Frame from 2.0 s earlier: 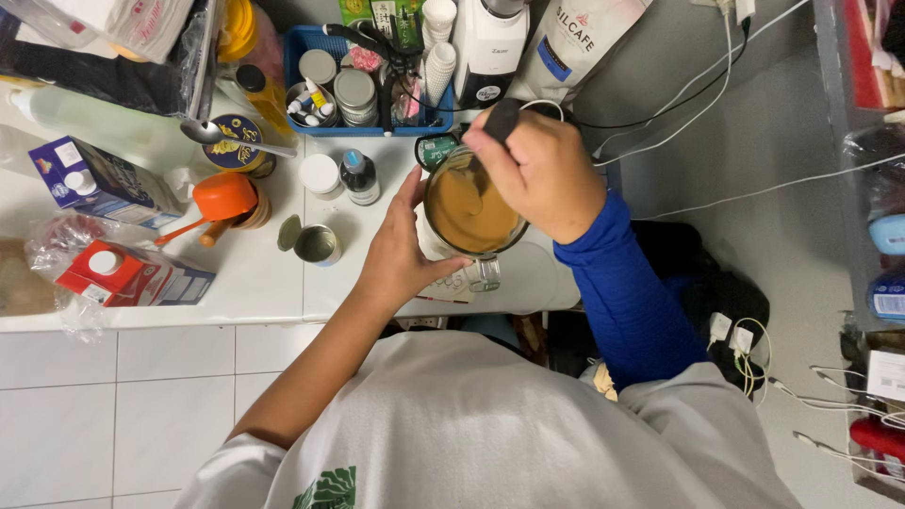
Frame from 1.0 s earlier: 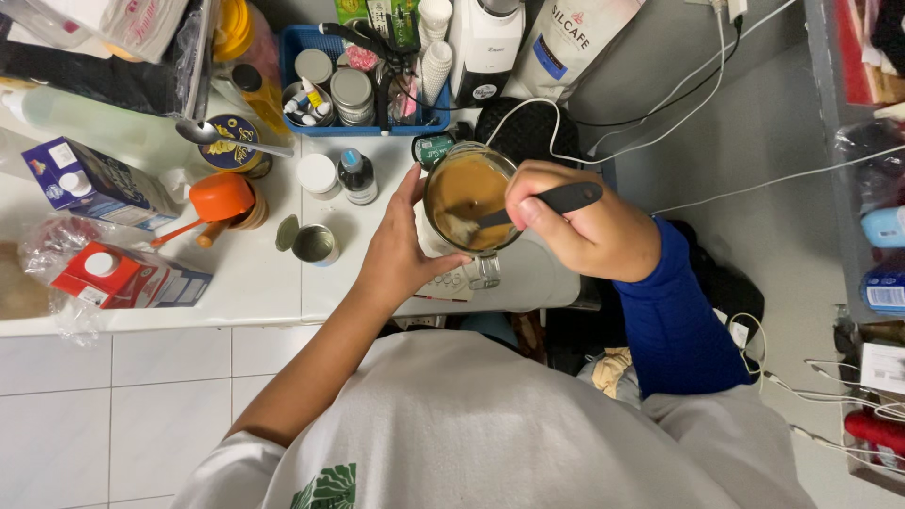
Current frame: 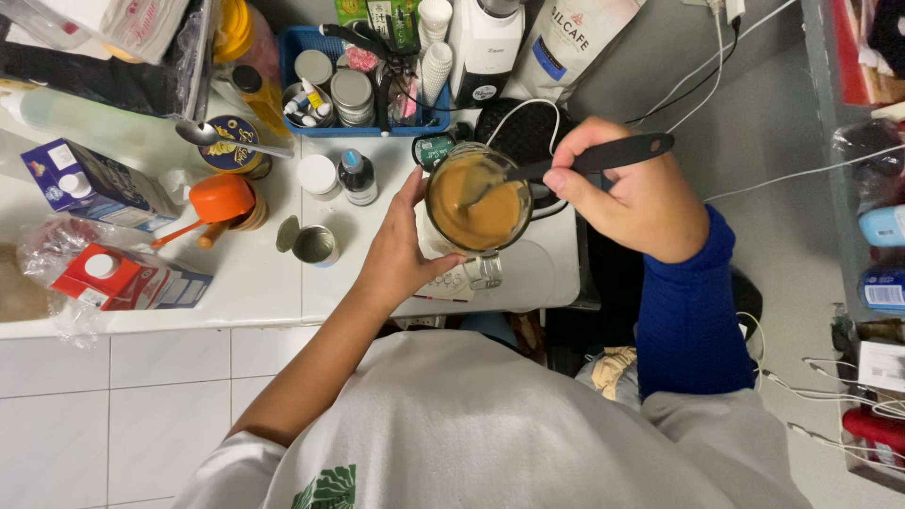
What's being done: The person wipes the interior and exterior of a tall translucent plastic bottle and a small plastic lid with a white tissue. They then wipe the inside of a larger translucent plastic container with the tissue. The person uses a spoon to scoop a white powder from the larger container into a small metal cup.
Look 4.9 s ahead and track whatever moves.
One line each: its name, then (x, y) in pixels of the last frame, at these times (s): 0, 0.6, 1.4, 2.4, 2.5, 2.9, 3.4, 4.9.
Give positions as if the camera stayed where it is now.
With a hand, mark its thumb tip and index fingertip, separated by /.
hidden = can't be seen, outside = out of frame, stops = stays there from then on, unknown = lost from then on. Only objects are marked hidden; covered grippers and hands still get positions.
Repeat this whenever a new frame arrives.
black-handled spatula: (552, 168) (555, 155) (537, 203) (554, 202) (554, 203) (551, 203) (536, 212) (550, 190)
right hand: (553, 179)/(564, 170) (557, 148)/(558, 145) (532, 180)/(546, 204) (580, 182)/(558, 193) (583, 182)/(560, 194) (575, 195)/(555, 199) (542, 210)/(536, 219) (556, 177)/(556, 178)

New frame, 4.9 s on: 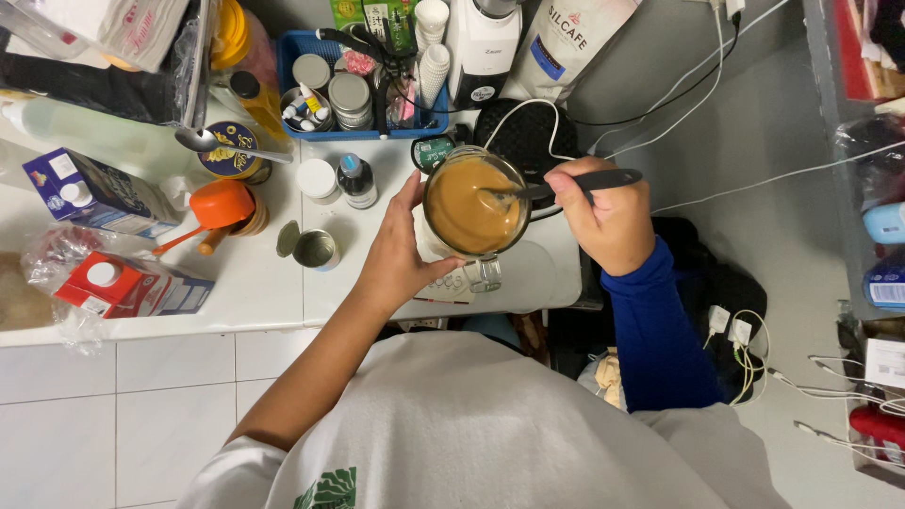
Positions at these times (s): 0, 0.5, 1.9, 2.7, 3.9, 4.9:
black-handled spatula: (549, 189) (549, 184) (557, 185) (629, 212) (615, 223) (603, 223)
left hand: (460, 265)/(413, 170) (460, 265)/(413, 169) (461, 267)/(413, 170) (460, 268)/(412, 172) (460, 267)/(413, 172) (428, 287)/(392, 226)
right hand: (555, 176)/(555, 176) (555, 171)/(555, 171) (605, 150)/(582, 168) (676, 209)/(650, 204) (646, 217)/(627, 213) (631, 212)/(617, 214)

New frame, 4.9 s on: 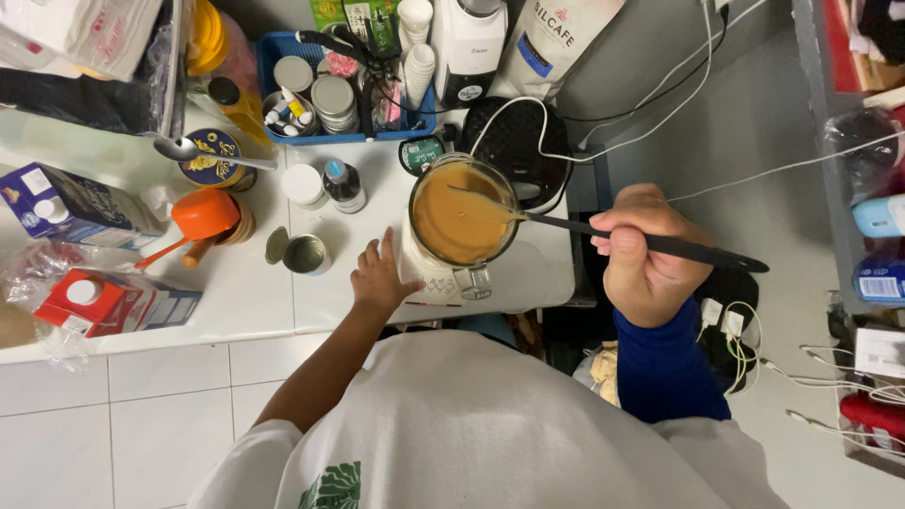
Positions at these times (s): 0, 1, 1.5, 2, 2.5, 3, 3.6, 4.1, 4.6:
black-handled spatula: (591, 230) (603, 233) (585, 231) (545, 206) (555, 194) (578, 185) (635, 198) (577, 222) (551, 201)
left hand: (423, 289)/(385, 228) (454, 283)/(402, 185) (468, 279)/(420, 170) (459, 280)/(397, 176) (454, 285)/(387, 179) (446, 280)/(377, 182) (444, 285)/(374, 186) stops
right hand: (619, 220)/(605, 221) (632, 241)/(617, 223) (605, 231)/(599, 224) (571, 181)/(553, 196) (613, 166)/(585, 182) (680, 172)/(639, 180) (758, 217)/(698, 209) (607, 214)/(592, 211) (563, 210)/(555, 202)

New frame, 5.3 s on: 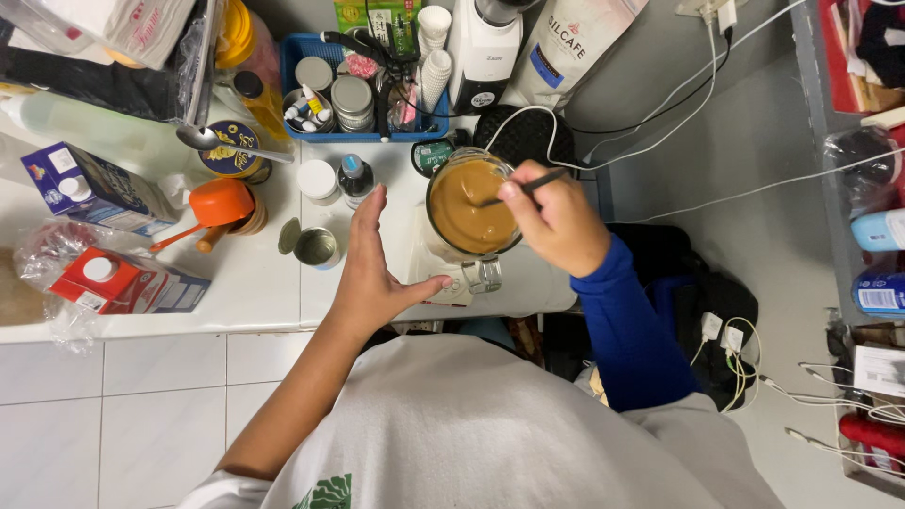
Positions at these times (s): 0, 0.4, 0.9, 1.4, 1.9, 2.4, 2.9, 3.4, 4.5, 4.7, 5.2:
black-handled spatula: (520, 189) (554, 187) (571, 212) (581, 234) (567, 261) (521, 272) (515, 266) (514, 270) (526, 264) (524, 269) (516, 260)
open tin can with blue label: (317, 249) (317, 249) (317, 249) (317, 249) (317, 249) (317, 249) (317, 249) (317, 249) (319, 255) (333, 245) (377, 218)
left hand: (446, 283)/(380, 187) (446, 283)/(380, 187) (443, 281)/(378, 188) (447, 283)/(383, 188) (449, 283)/(386, 191) (456, 285)/(397, 188) (455, 287)/(398, 188) (452, 285)/(390, 187) (345, 263)/(303, 235) (359, 259)/(314, 219) (398, 245)/(341, 188)
right hand: (504, 188)/(511, 196) (572, 159)/(554, 177) (612, 201)/(594, 203) (619, 227)/(598, 228) (588, 270)/(578, 267) (548, 321)/(533, 304) (536, 308)/(529, 297) (537, 318)/(533, 308) (556, 303)/(552, 291) (549, 310)/(545, 297) (546, 318)/(543, 300)

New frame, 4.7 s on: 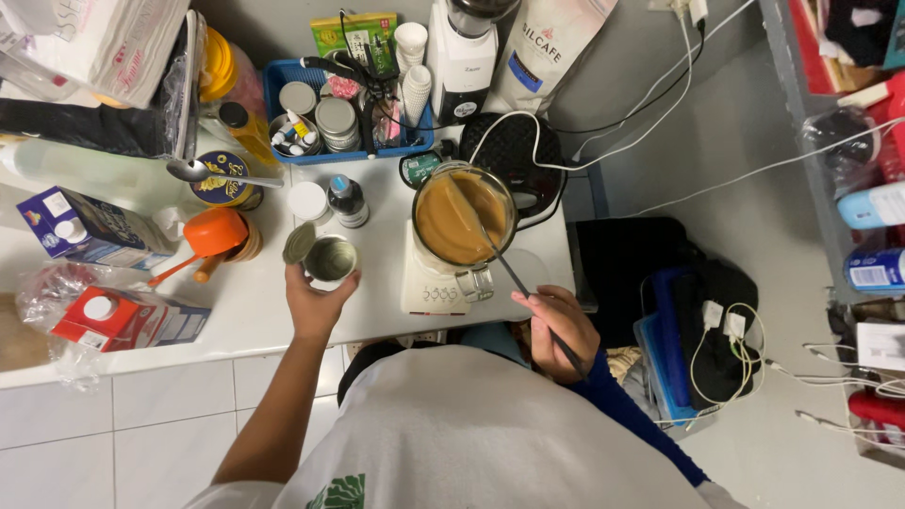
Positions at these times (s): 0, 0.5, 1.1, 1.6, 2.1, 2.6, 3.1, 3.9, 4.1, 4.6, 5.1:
black-handled spatula: (512, 273) (503, 266) (506, 270) (504, 272) (550, 254) (566, 228) (419, 253) (354, 262) (366, 264) (343, 277) (343, 277)
open tin can with blue label: (330, 263) (364, 235) (374, 232) (365, 225) (370, 222) (387, 211) (343, 249) (321, 275) (329, 275) (348, 273) (348, 273)
left hand: (356, 274)/(310, 238) (388, 259)/(327, 209) (394, 265)/(344, 216) (384, 259)/(331, 210) (384, 253)/(339, 198) (400, 249)/(360, 189) (370, 279)/(317, 238) (338, 287)/(299, 268) (350, 294)/(304, 269) (221, 322)/(228, 323) outside
right hand: (540, 312)/(534, 299) (537, 320)/(531, 303) (539, 325)/(533, 307) (537, 318)/(529, 302) (600, 289)/(588, 272) (657, 238)/(627, 232) (438, 251)/(426, 233) (400, 363)/(401, 332) (385, 361)/(387, 332) (273, 349)/(270, 316) (263, 329)/(257, 299)

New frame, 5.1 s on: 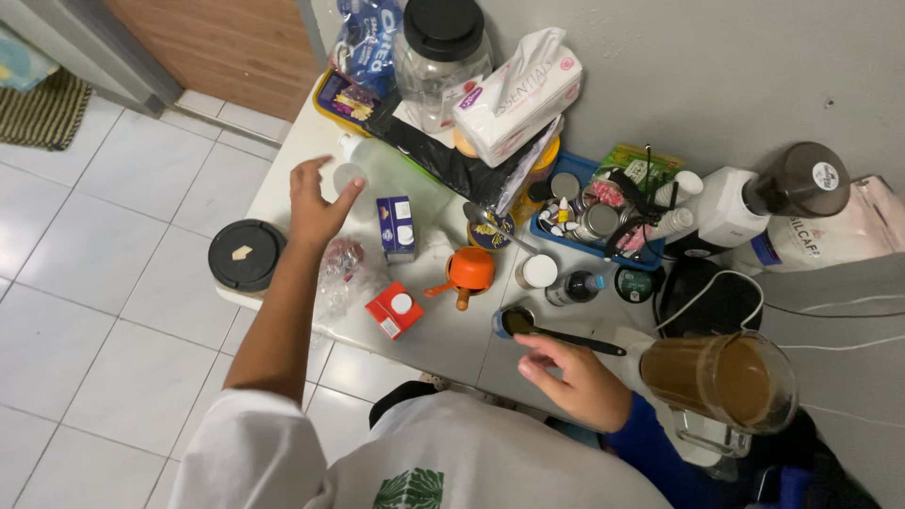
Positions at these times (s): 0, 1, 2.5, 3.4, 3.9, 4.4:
tall translucent plastic bottle: (351, 184) (351, 184) (344, 223) (273, 411) (284, 393) (288, 390)
white tissue: hidden (540, 18) (514, 282) (377, 393) (517, 405) (455, 333)
left hand: (362, 178)/(330, 155) outside (370, 246)/(362, 192) (343, 423)/(390, 385) (321, 390)/(342, 356) (322, 383)/(330, 345)
right hand: (526, 370)/(519, 339) (601, 408)/(589, 373) (505, 317)/(517, 289) (384, 446)/(397, 382) (494, 432)/(519, 400) (446, 364)/(464, 343)

